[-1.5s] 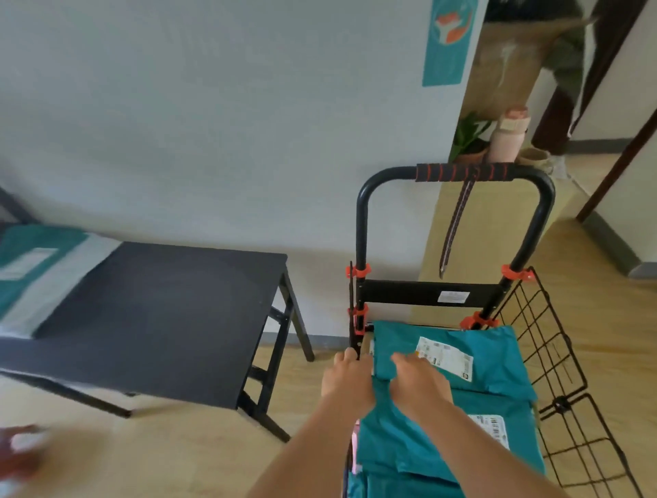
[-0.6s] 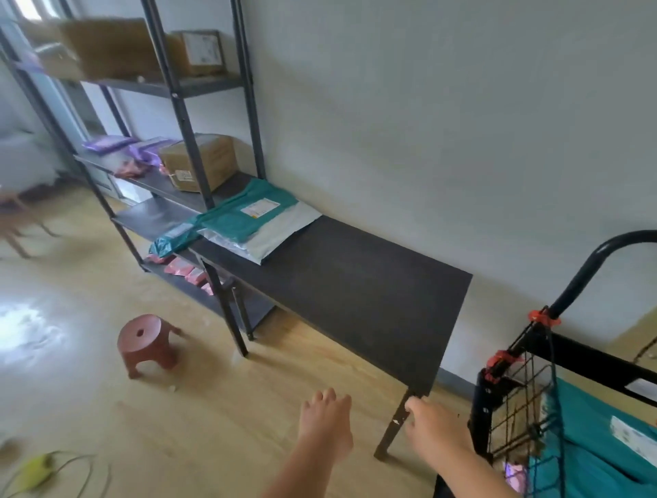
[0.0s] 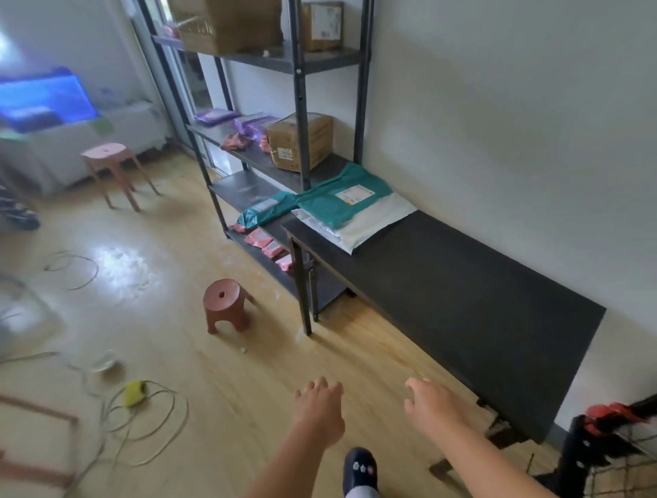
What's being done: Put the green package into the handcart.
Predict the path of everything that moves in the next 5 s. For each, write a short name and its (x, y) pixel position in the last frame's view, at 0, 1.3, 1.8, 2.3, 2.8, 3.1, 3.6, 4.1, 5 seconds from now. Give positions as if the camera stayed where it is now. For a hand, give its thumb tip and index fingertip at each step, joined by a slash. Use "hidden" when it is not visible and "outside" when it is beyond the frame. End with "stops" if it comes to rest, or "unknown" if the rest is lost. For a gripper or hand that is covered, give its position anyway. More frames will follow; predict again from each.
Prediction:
green package with yellow-marked label: (344, 197) (344, 197) (346, 200) (357, 197) (368, 187) (378, 191) (409, 227) (456, 315) outside
left hand: (328, 413)/(339, 384) (311, 222)/(300, 219) (313, 197)/(309, 202) (328, 192)/(327, 189) (326, 171)/(323, 173) (349, 173)/(344, 177) (379, 212)/(385, 204) (418, 286)/(431, 283) outside
right hand: (403, 395)/(401, 375) (354, 226)/(354, 224) (345, 212)/(353, 214) (361, 199)/(365, 209) (369, 195)/(371, 191) (377, 211)/(379, 201) (405, 236)/(409, 233) (458, 331)/(464, 326) outside

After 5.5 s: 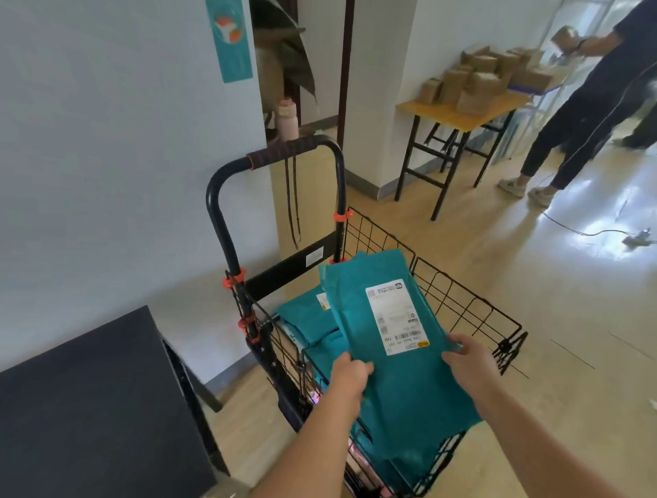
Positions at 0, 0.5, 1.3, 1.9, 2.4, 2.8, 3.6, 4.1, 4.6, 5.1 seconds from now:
green package with yellow-marked label: (400, 349) (362, 348) (358, 362) (351, 355) stops
left hand: (372, 368)/(369, 356) (338, 363)/(334, 358) (371, 385)/(342, 356) (375, 387)/(349, 360) (368, 381)/(342, 351) (351, 430)/(326, 395) outside outside outside outside
right hand: (447, 352)/(440, 334) (416, 352)/(393, 328) (402, 359)/(384, 351) (393, 342)/(376, 336) (384, 343)/(370, 338) (374, 376)/(360, 369) outside outside outside outside

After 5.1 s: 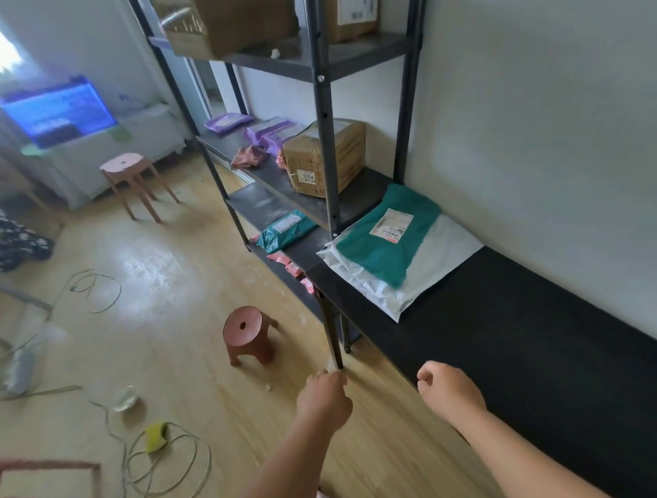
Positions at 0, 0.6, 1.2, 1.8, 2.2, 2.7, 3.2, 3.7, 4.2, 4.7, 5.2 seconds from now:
green package with red-marked label: (390, 233) (390, 233) (395, 239) (420, 263) (453, 302) (506, 430) outside outside outside hidden hidden
left hand: (338, 395)/(345, 371) (352, 245)/(350, 241) (374, 229)/(368, 216) (398, 264)/(398, 254) (439, 285)/(436, 282) (488, 403)/(493, 394) outside outside outside unknown
right hand: (424, 379)/(417, 379) (419, 270)/(416, 267) (409, 247)/(423, 253) (427, 284)/(428, 273) (459, 338)/(463, 324) (540, 482)/(553, 473) outside outside unknown

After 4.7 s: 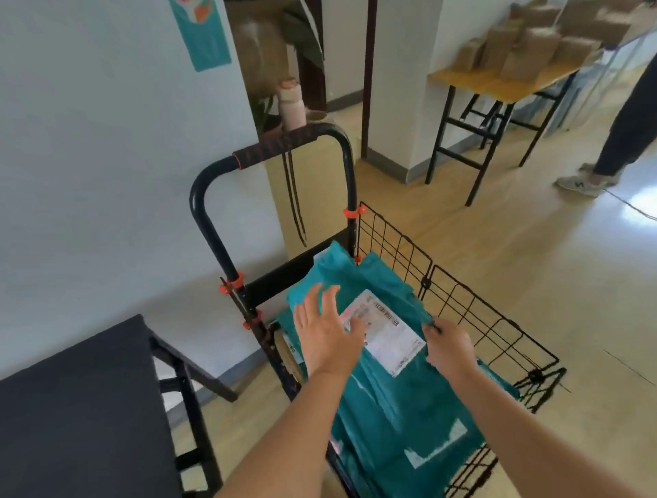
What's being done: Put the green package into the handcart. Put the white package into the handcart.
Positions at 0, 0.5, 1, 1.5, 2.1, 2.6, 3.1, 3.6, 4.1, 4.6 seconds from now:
green package with red-marked label: (380, 329) (417, 348) (404, 333) (404, 334) (395, 317) stops
left hand: (355, 317)/(338, 289) (409, 367)/(382, 348) (401, 355)/(380, 339) (398, 360)/(378, 343) (354, 403)/(341, 378) outside outside outside outside outside
right hand: (430, 327)/(424, 342) (448, 343)/(443, 345) (426, 329)/(424, 310) (427, 327)/(424, 305) (397, 366)/(382, 347) (325, 489)/(308, 471) outside outside outside outside

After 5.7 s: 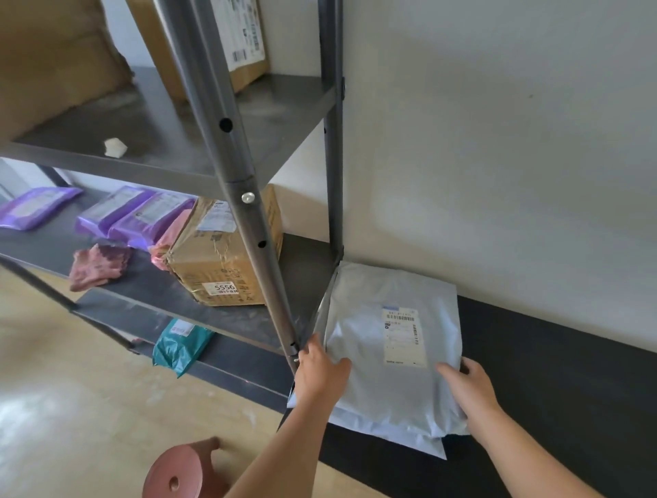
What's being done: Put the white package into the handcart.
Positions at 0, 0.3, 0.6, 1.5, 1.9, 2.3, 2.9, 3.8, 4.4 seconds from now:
white package with blue-marked label: (392, 347) (401, 351) (405, 359) (490, 388) (603, 479) outside outside outside outside
left hand: (344, 358)/(320, 333) (346, 341)/(321, 334) (360, 345)/(348, 364) (433, 397)/(435, 381) (549, 496)/(544, 470) outside outside outside outside
right hand: (436, 365)/(448, 361) (429, 360)/(441, 364) (437, 373)/(451, 372) (552, 465)/(569, 448) outside outside unknown

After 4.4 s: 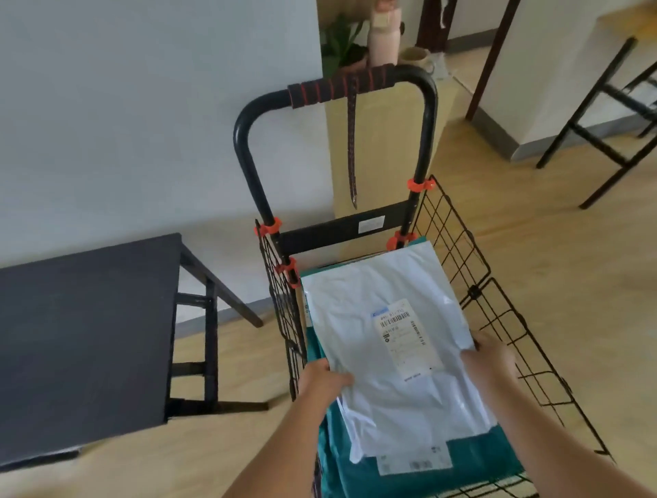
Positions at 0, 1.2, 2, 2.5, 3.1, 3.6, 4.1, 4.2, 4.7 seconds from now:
white package with blue-marked label: (395, 349) (388, 331) (388, 331) hidden hidden hidden hidden hidden hidden
left hand: (352, 377)/(340, 375) (299, 406)/(291, 376) outside outside outside outside outside outside outside
right hand: (473, 363)/(456, 351) (377, 358)/(371, 341) outside outside outside outside outside outside outside

